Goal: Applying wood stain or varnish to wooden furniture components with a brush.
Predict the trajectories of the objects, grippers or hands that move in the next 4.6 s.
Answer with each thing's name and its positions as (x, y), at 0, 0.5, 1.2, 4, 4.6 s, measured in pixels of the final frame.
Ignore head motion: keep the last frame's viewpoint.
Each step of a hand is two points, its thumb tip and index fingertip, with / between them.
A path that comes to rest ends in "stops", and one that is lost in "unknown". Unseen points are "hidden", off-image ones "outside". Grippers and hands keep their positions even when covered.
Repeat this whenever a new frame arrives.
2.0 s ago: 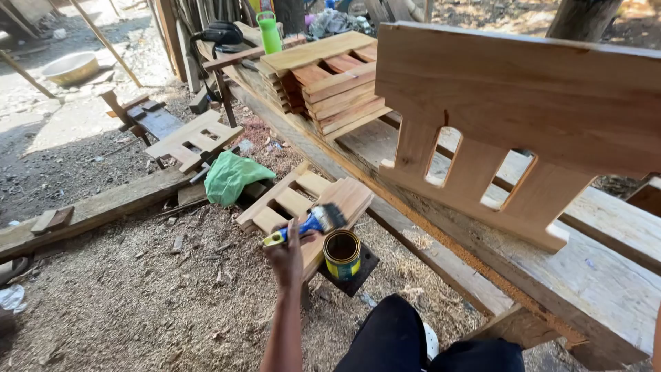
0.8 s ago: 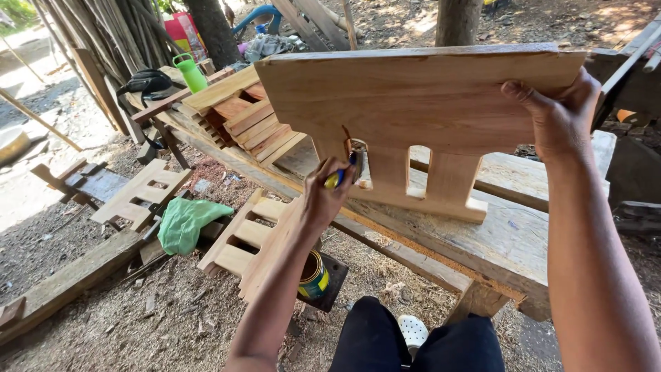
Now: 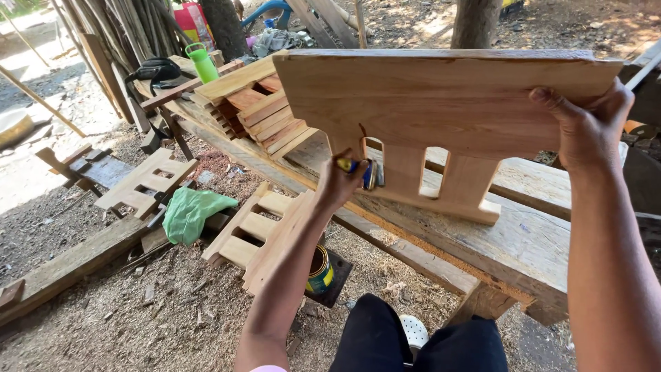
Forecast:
blue and yellow paintbrush: (362, 170) (346, 188) (364, 189) (344, 204) (444, 207)
slotted wooden chair back panel: (429, 124) (432, 123) (429, 121) hidden (436, 105)
left hand: (365, 163)/(361, 164) (346, 179)/(346, 177) (376, 207)/(375, 198) (342, 215)/(339, 212) (454, 234)/(453, 222)
right hand: (533, 97)/(546, 92) (553, 98)/(557, 98) (548, 96)/(546, 98) unknown

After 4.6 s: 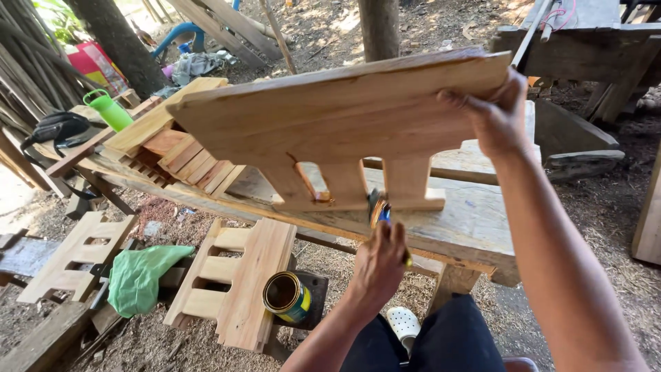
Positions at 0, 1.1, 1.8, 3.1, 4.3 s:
blue and yellow paintbrush: (384, 217) (360, 198) (355, 205) (379, 212) (377, 225)
slotted wooden chair back panel: (346, 126) (356, 129) (353, 133) (361, 131) (356, 135)
left hand: (400, 241)/(396, 230) (361, 185)/(360, 189) (356, 196)/(354, 200) (391, 225)/(386, 221) (386, 236)/(390, 224)

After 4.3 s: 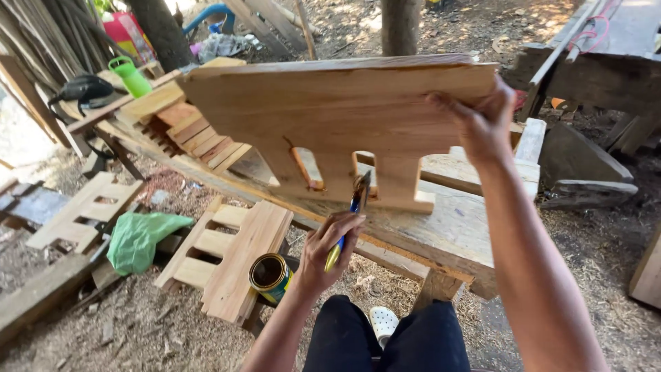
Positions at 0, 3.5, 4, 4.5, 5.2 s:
blue and yellow paintbrush: (351, 215) (225, 177) (219, 185) (215, 181) (441, 219)
slotted wooden chair back panel: (343, 126) hidden hidden hidden (323, 102)
left hand: (359, 228)/(363, 216) (216, 163)/(224, 166) (214, 168)/(221, 174) (189, 184)/(201, 184) (464, 248)/(470, 237)

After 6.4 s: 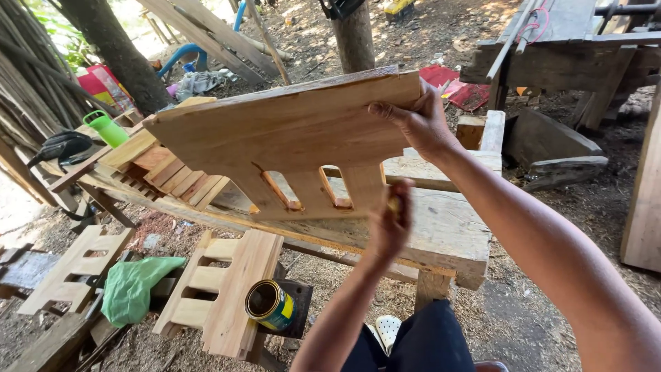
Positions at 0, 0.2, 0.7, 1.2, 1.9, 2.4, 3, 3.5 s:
blue and yellow paintbrush: (393, 205) (413, 194) (389, 189) (382, 193) (390, 182) (402, 185) (392, 185) (386, 212)
left hand: (416, 195)/(417, 186) (410, 183)/(416, 179) (398, 178)/(401, 176) (386, 180)/(389, 176) (400, 173)/(403, 170) (409, 175)/(407, 172) (401, 182)/(403, 175) (388, 214)/(389, 209)
right hand: (371, 108)/(380, 90) (367, 103)/(377, 86) (362, 96)/(371, 80) (359, 97)/(370, 79) (360, 94)/(371, 78) (363, 93)/(373, 78) (364, 90)/(372, 76) (366, 88)/(374, 74)

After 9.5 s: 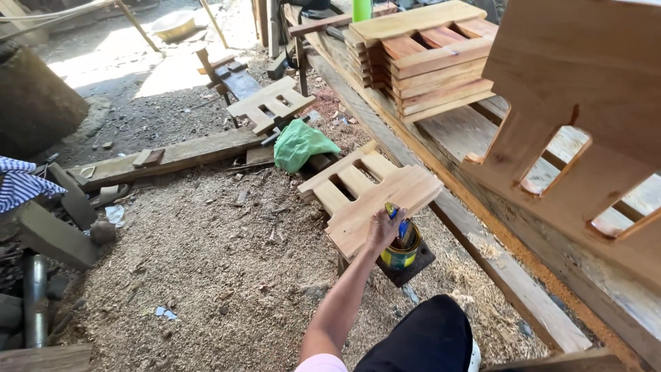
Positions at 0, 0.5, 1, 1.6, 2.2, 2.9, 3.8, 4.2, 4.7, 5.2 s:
blue and yellow paintbrush: (400, 224) (391, 215) (364, 219) (601, 111) (584, 112) (442, 64) (614, 71) (528, 39) outside (430, 91)
slotted wooden chair back panel: hidden hidden outside outside (654, 130) (648, 136) (640, 134) (640, 135) (644, 139) (645, 138)
left hand: (404, 218)/(401, 213) (381, 199)/(385, 203) (340, 214)/(350, 218) (559, 120)/(558, 110) (580, 148)/(591, 142) (442, 82)/(440, 78) (609, 110)/(618, 93) (497, 45)/(493, 43) (660, 173)/outside (437, 110)/(436, 104)

